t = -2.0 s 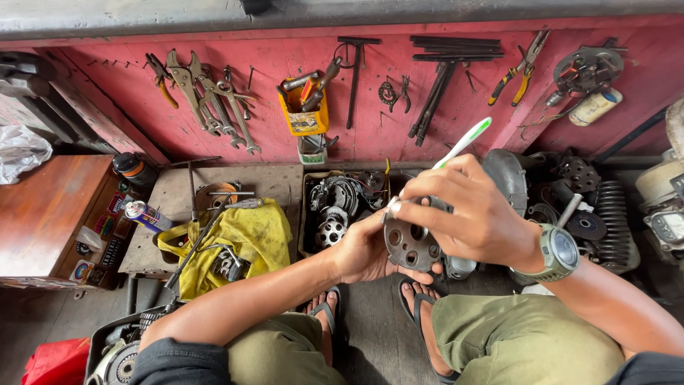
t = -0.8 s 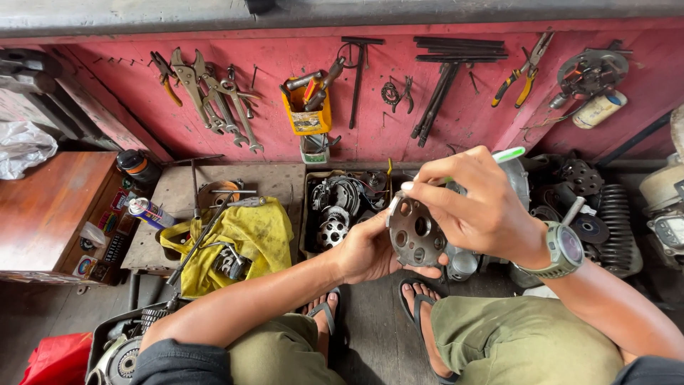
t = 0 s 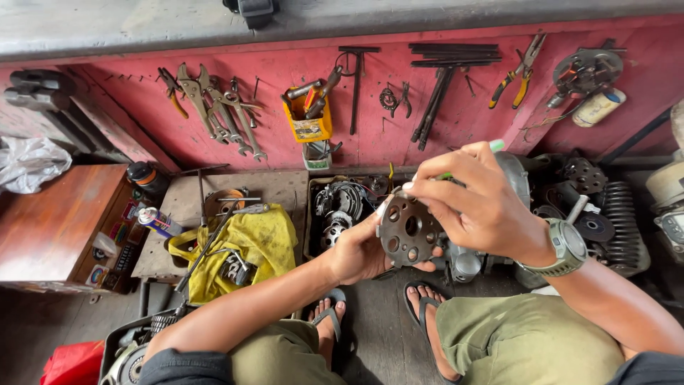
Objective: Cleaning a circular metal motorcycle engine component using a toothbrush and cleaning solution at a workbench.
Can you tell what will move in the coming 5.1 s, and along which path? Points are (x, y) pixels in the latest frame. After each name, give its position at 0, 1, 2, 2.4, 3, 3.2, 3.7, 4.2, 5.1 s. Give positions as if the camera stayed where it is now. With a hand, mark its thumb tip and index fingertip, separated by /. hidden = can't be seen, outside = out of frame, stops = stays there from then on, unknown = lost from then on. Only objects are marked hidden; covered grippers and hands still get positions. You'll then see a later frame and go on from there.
white and green toothbrush: (449, 173) (442, 176) (432, 178) (438, 176) (441, 183) (441, 175) (440, 182) (441, 181) (442, 168)
left hand: (386, 209)/(432, 210) (392, 212)/(430, 189) (387, 210)/(428, 187) (392, 209)/(427, 188) (394, 213)/(429, 187) (394, 212)/(430, 188) (394, 209)/(428, 189) (389, 208)/(425, 177) (394, 206)/(435, 192)
right hand: (423, 191)/(408, 190) (427, 185)/(416, 182) (428, 185)/(415, 183) (431, 183)/(420, 179) (426, 194)/(414, 188) (427, 186)/(423, 184) (418, 197)/(412, 190) (419, 191)/(416, 191) (421, 189)/(406, 192)

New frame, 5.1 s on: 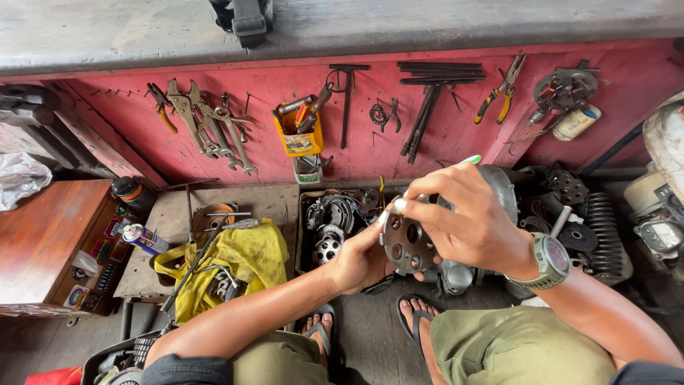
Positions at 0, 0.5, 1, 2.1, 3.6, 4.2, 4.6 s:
round metal clutch plate with holes: (409, 236) (410, 237) (409, 237) (406, 234) (400, 234) (379, 230) (385, 235)
white and green toothbrush: (435, 185) (441, 181) (443, 182) (449, 181) (453, 184) (447, 191) (450, 189)
left hand: (387, 221)/(427, 207) (384, 219)/(430, 221) (385, 219)/(430, 217) (378, 219)/(425, 214) (371, 212)/(425, 210) (327, 190)/(406, 194) (338, 214)/(402, 224)
right hand: (415, 206)/(400, 209) (421, 195)/(405, 199) (416, 201)/(400, 206) (421, 193)/(409, 196) (422, 196)/(412, 200) (417, 203)/(409, 209) (422, 201)/(416, 208)

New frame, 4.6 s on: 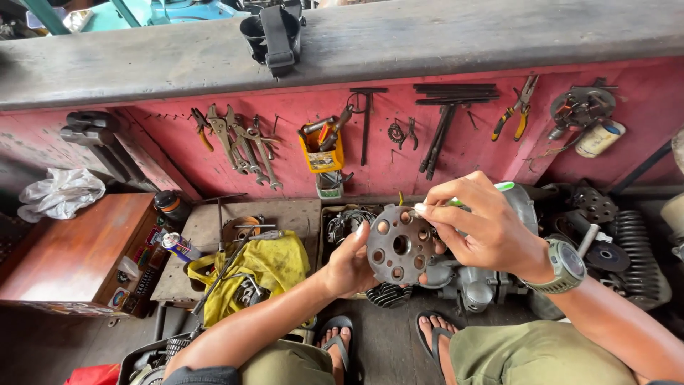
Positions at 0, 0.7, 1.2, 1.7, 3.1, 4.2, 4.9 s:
round metal clutch plate with holes: (400, 245) (394, 243) (387, 244) (385, 242) (385, 235) stops
left hand: (356, 223)/(417, 236) (347, 221)/(420, 222) (341, 213)/(421, 219) (346, 207)/(414, 213) (343, 205)/(413, 206) (341, 198)/(411, 203) (338, 197)/(409, 204)
right hand: (433, 211)/(426, 217) (438, 212)/(428, 218) (436, 224)/(426, 229) (432, 221)/(420, 227) (427, 227)/(413, 233) (424, 222)/(415, 229) (423, 239)/(414, 245)

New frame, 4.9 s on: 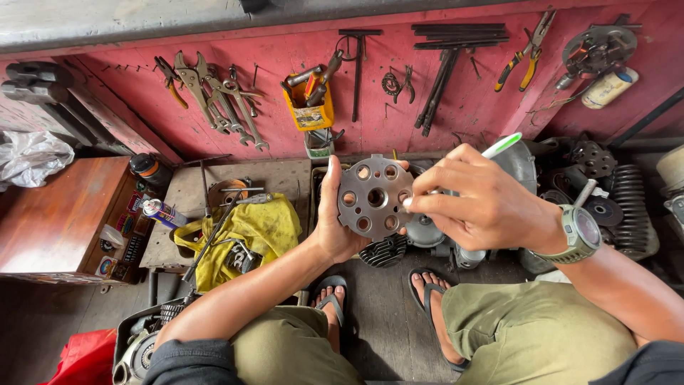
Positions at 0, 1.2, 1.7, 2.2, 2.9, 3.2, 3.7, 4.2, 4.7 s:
white and green toothbrush: (461, 172) (441, 166) (455, 155) (449, 174) (449, 181) (446, 185) (439, 179) (446, 173) (453, 171)
left hand: (327, 158)/(406, 163) (324, 154)/(393, 155) (320, 154)/(391, 153) (323, 157)/(395, 157) (327, 160)/(398, 162) stops
right hand: (422, 204)/(412, 210) (421, 208)/(400, 216) (430, 192)/(408, 199) (418, 219)/(394, 223) (414, 223)/(389, 222) (410, 227)/(386, 231) (408, 228)/(386, 234) (406, 231)/(391, 229) (413, 208)/(396, 208)

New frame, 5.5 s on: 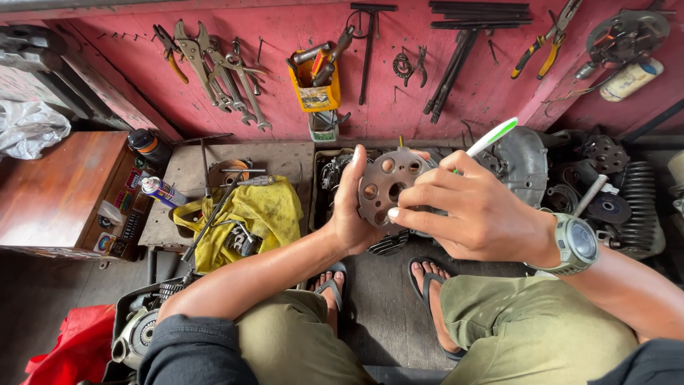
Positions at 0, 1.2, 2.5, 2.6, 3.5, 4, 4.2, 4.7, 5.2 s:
round metal clutch plate with holes: (395, 190) (396, 195) (412, 214) stops
white and green toothbrush: (456, 164) (486, 145) (452, 144) (461, 137) (442, 138) (442, 139) (447, 132) (449, 137) (433, 146)
left hand: (359, 146)/(426, 158) (366, 149)/(426, 163) (399, 175)/(441, 193) (405, 179)/(447, 201) (415, 181)/(453, 201) (411, 176)/(450, 197) (411, 176)/(452, 201) (409, 180)/(448, 189) (410, 179)/(442, 191)
right hand: (415, 215)/(396, 214) (433, 181)/(417, 182) (419, 195)/(395, 195) (431, 174)/(410, 180) (425, 184)/(399, 189) (425, 183)/(401, 186) (429, 172)/(403, 175) (424, 177)/(400, 177) (411, 207)/(390, 202)

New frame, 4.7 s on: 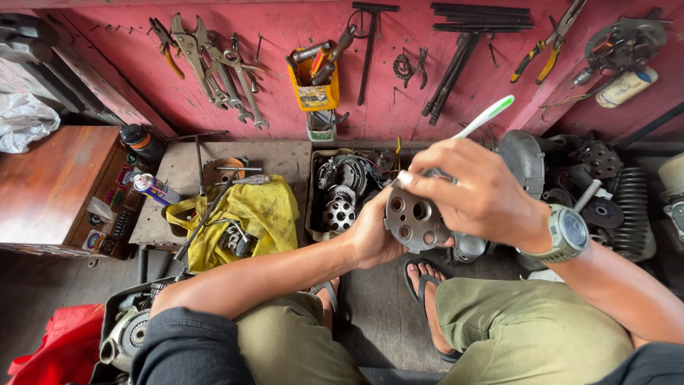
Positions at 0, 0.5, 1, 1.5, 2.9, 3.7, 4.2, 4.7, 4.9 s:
round metal clutch plate with holes: (419, 215) (416, 219) (419, 221) (415, 207) (419, 208) (422, 205) (422, 208) (413, 199) (412, 202)
white and green toothbrush: (454, 140) (438, 149) (450, 140) (501, 132) (455, 164) (462, 154) (469, 153) (472, 154) (472, 159)
left hand: (411, 182)/(450, 192) (412, 181)/(444, 194) (421, 186)/(457, 217) (396, 169)/(450, 178) (402, 189)/(427, 163) (407, 190)/(427, 165) (404, 189)/(435, 166) (389, 174)/(433, 158) (390, 178)/(431, 165)
right hand: (428, 180)/(404, 179) (414, 210)/(393, 204) (427, 188)/(405, 188) (469, 147)/(456, 145) (430, 180)/(427, 179) (437, 165)/(430, 160) (437, 170)/(431, 169) (443, 163)/(446, 166) (443, 169)/(445, 173)

